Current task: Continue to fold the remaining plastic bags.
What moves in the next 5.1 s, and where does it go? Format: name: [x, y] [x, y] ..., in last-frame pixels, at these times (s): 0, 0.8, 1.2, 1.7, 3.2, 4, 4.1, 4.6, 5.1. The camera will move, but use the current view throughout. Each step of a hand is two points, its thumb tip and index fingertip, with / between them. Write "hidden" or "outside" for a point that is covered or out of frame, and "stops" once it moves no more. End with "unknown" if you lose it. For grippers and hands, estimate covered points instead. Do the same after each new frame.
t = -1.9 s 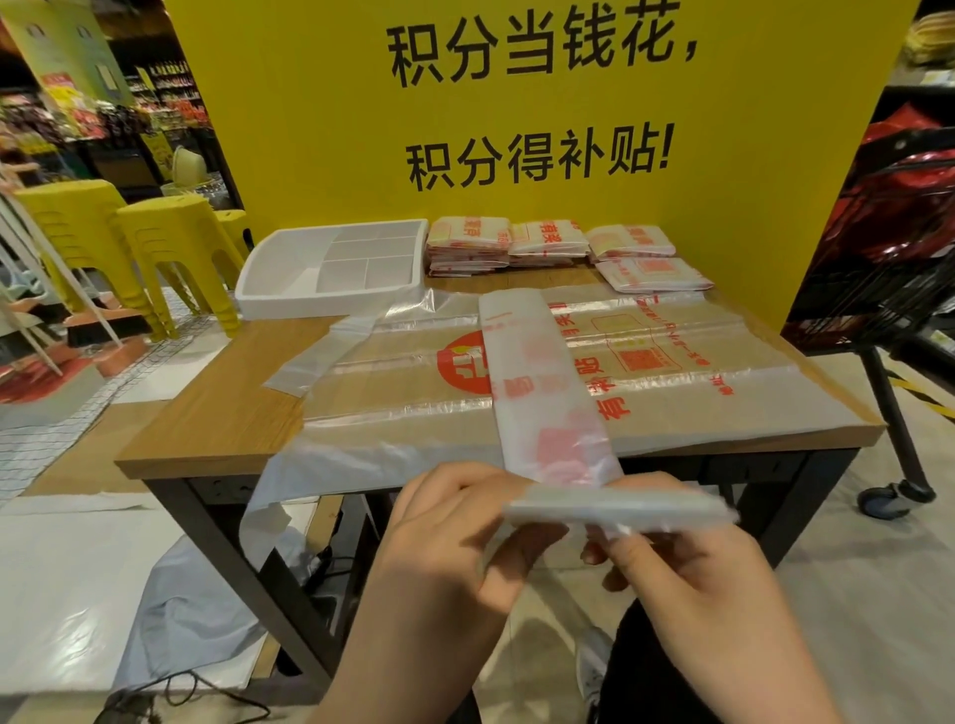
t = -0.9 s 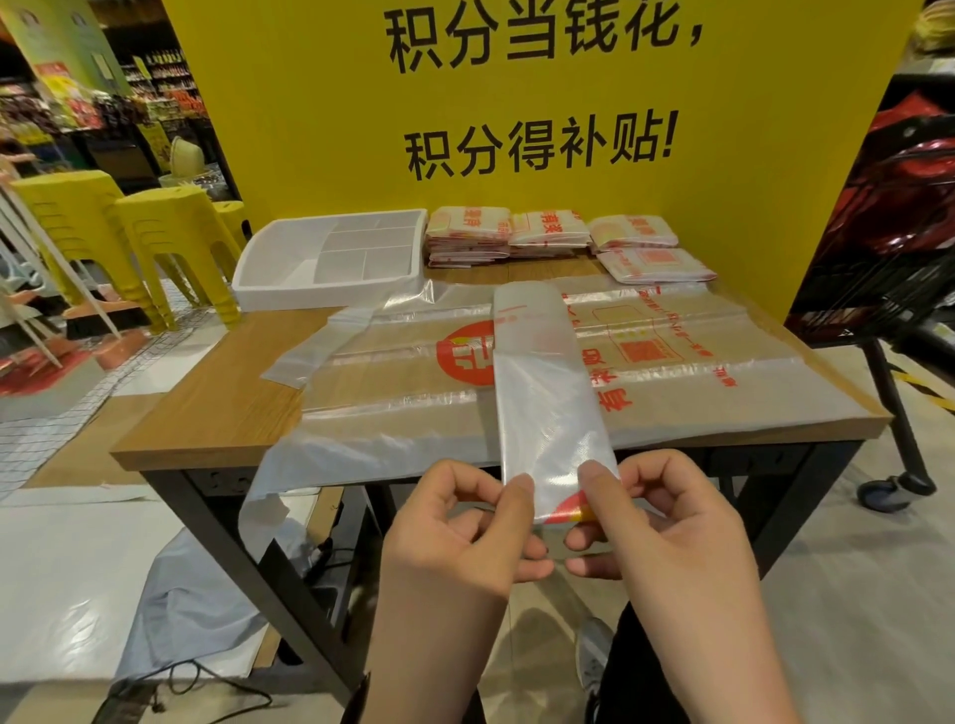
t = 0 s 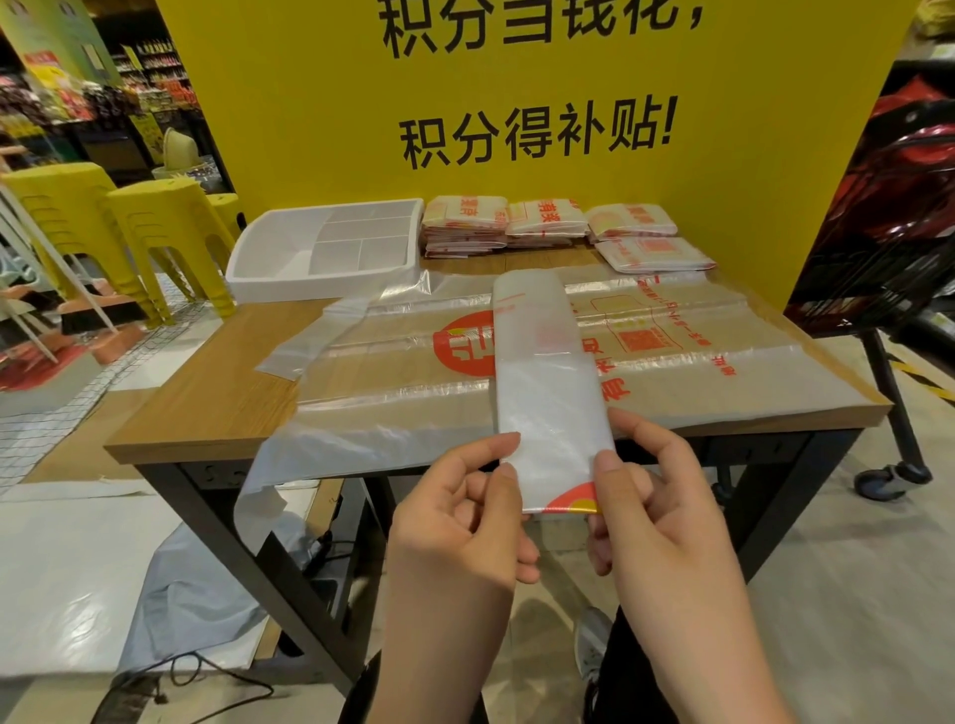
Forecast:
white plastic bag with red print: [548, 388] [542, 384] [543, 382] [536, 351] [528, 320] [524, 327] [528, 329] [525, 330] [537, 273]
left hand: [509, 470]/[520, 443] [523, 474]/[554, 369] [523, 459]/[547, 366] [536, 414]/[561, 376] [507, 323]/[505, 303] [521, 354]/[511, 316] [519, 364]/[510, 308] [522, 370]/[516, 304] [525, 304]/[521, 279]
right hand: [599, 448]/[606, 409] [593, 530]/[592, 360] [595, 448]/[557, 388] [562, 418]/[535, 372] [552, 324]/[546, 308] [537, 351]/[521, 307] [553, 360]/[532, 307] [550, 374]/[532, 306] [539, 290]/[554, 303]

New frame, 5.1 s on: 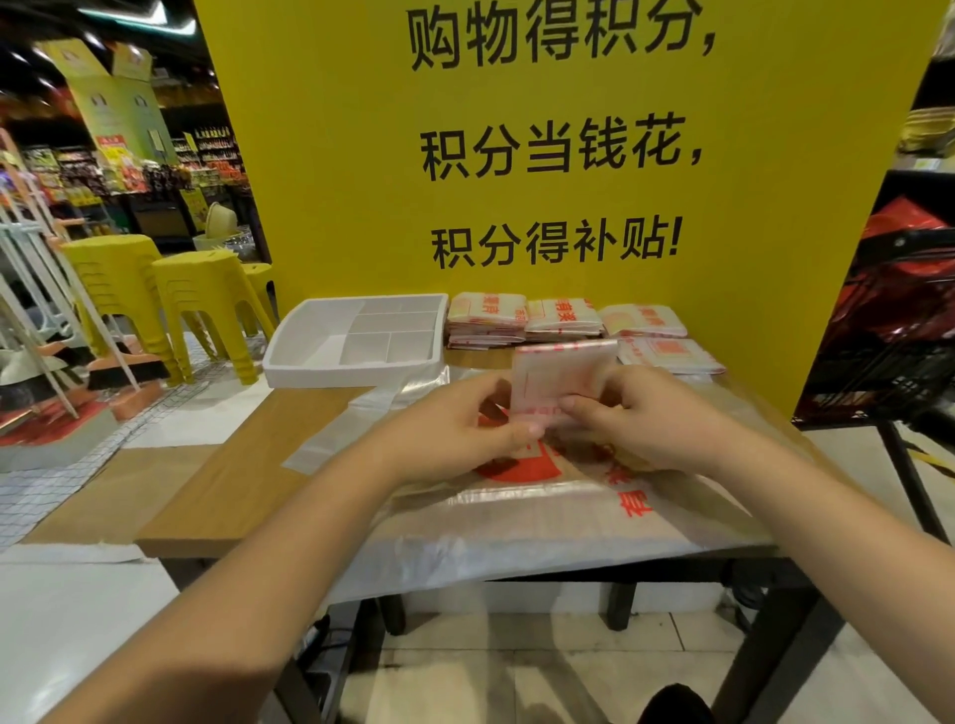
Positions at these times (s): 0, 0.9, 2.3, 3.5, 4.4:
white plastic bag with red print: [558, 385] [538, 437] [540, 440] [518, 445] [646, 340]
left hand: [548, 419]/[542, 389] [517, 444]/[526, 418] [529, 477]/[537, 397] [492, 451]/[474, 399] [618, 338]/[586, 318]
right hand: [559, 400]/[573, 409] [553, 441]/[558, 428] [545, 480]/[544, 404] [551, 448]/[545, 403] [654, 334]/[687, 311]

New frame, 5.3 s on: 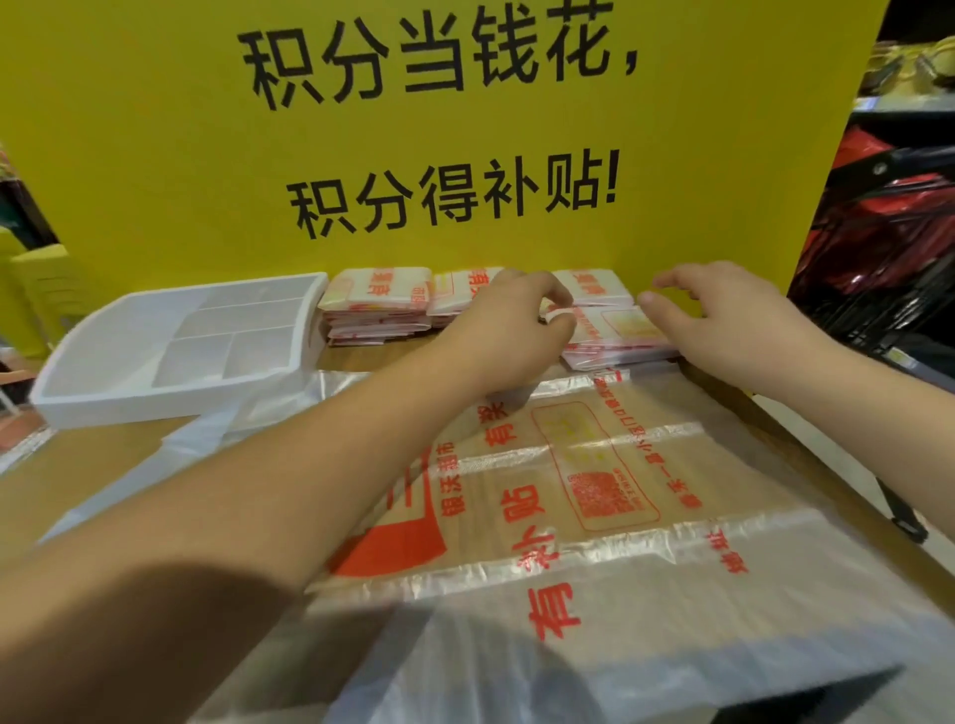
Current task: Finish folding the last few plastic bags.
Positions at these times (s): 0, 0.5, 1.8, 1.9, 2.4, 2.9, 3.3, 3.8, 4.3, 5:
translucent plastic bag with red print: [485, 500] [485, 500] [394, 468] [392, 503] [393, 480] [411, 467] [411, 471] [408, 476] [411, 489] [430, 500]
left hand: [574, 311]/[571, 297] outside/[337, 587] outside outside outside outside/[186, 623] outside/[254, 600] outside/[111, 588] [132, 602]/[202, 547] [224, 673]/[279, 538]
right hand: [640, 298]/[652, 285] outside/[429, 543] outside [286, 720]/[297, 708] [360, 646]/[410, 492] [412, 548]/[435, 468] outside/[301, 561] [664, 641]/[610, 484] outside/[383, 559] outside/[416, 629]

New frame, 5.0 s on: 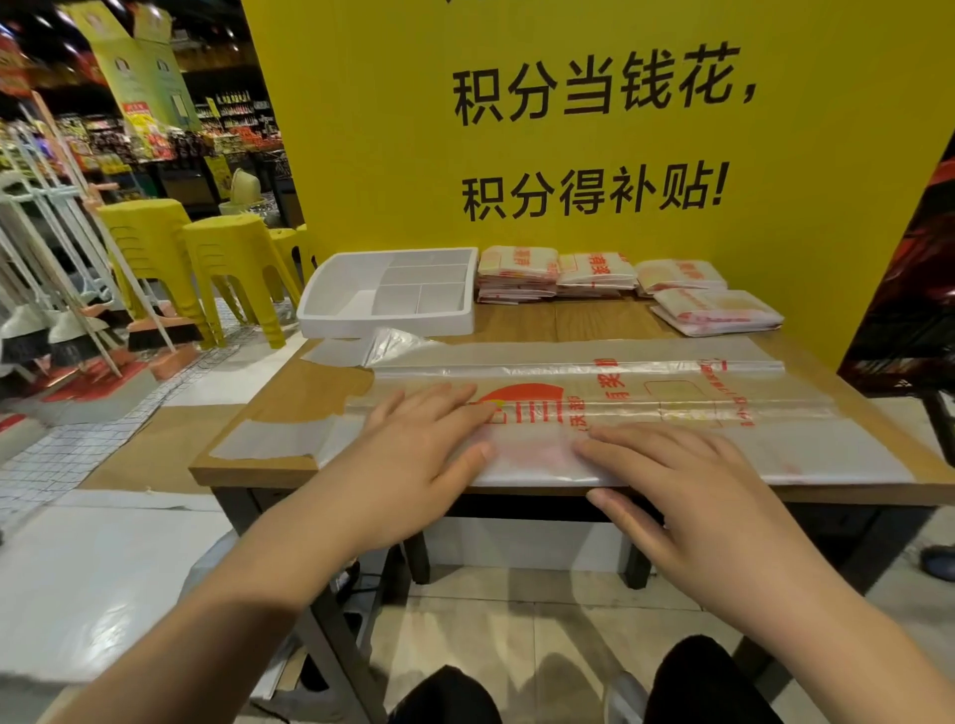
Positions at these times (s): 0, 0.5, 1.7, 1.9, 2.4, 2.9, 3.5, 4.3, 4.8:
translucent plastic bag with red print: [560, 411] [554, 413] [540, 379] [536, 379] [539, 381] [524, 372] [545, 380] [551, 417] [549, 436]
left hand: [490, 442]/[501, 392] [454, 474]/[493, 432] [446, 372]/[451, 359] [445, 369]/[448, 367] [447, 371]/[469, 362] [490, 394]/[504, 361] [438, 398]/[439, 360] [425, 440]/[428, 390] [463, 478]/[486, 419]
right hand: [599, 493]/[582, 449] [659, 480]/[626, 448] [602, 367]/[606, 360] [609, 367]/[600, 361] [608, 366]/[605, 363] [533, 392]/[516, 359] [690, 384]/[688, 352] [733, 432]/[733, 384] [629, 498]/[614, 425]

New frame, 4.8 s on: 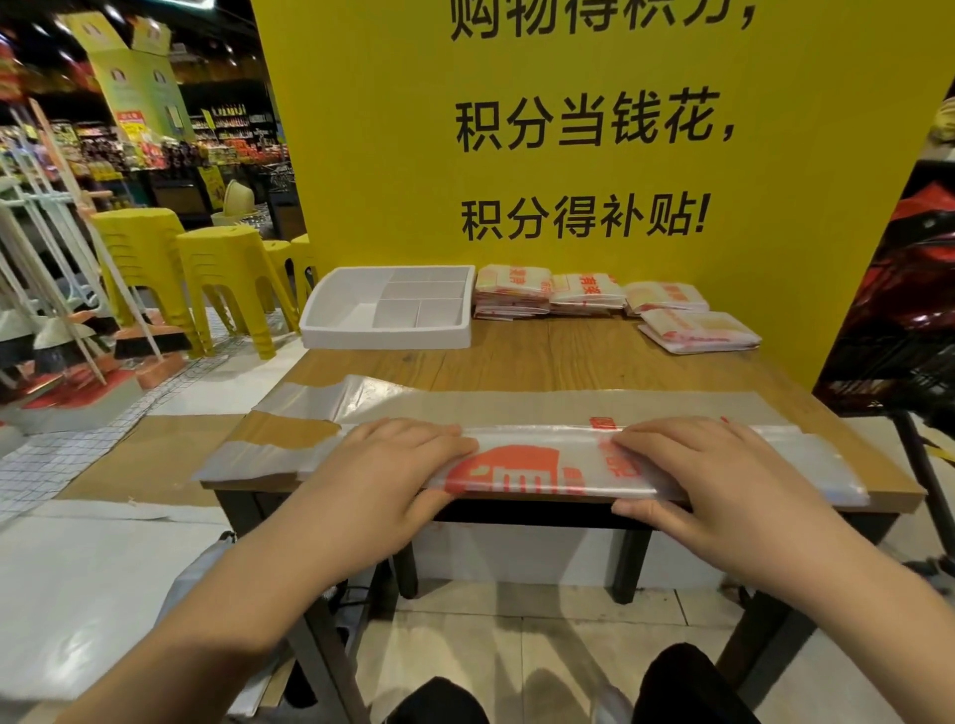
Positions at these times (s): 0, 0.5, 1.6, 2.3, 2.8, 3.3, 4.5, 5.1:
translucent plastic bag with red print: [545, 445] [547, 403] [529, 404] [526, 403] [543, 408] [551, 407] [554, 459] [522, 488]
left hand: [463, 484]/[486, 427] [473, 391]/[464, 398] [453, 384]/[464, 378] [513, 406]/[517, 373] [432, 408]/[423, 373] [508, 404]/[512, 368] [429, 466]/[468, 444] [499, 578]/[515, 513]
right hand: [619, 502]/[605, 435] [611, 397]/[605, 381] [616, 381]/[597, 379] [535, 405]/[525, 371] [686, 392]/[689, 367] [599, 386]/[594, 355] [721, 470]/[684, 456] [566, 400]/[544, 373]

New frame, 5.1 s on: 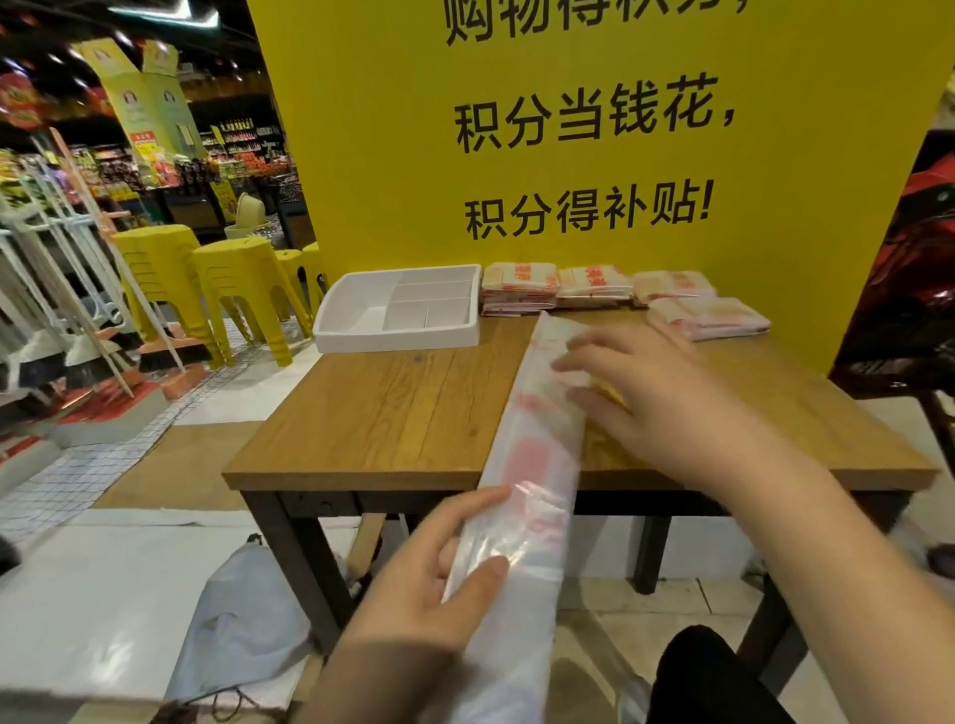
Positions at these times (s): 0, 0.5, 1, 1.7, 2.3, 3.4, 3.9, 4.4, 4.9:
translucent plastic bag with red print: [531, 478] [586, 522] [577, 522] [575, 499] [567, 486] [578, 484] [572, 481] [563, 477] [563, 481]
left hand: [512, 564]/[525, 501] [571, 566]/[585, 547] outside/[588, 687] [584, 678]/[585, 657] [568, 619]/[556, 596] outside/[586, 546] [546, 554]/[570, 521] [545, 555]/[568, 529] [525, 565]/[552, 530]
right hand: [571, 391]/[549, 365] outside [636, 709]/[598, 656] [634, 677]/[636, 700] [614, 645]/[615, 552] [642, 660]/[635, 555] [697, 712]/[649, 550] [625, 578]/[603, 538] [610, 578]/[592, 544]

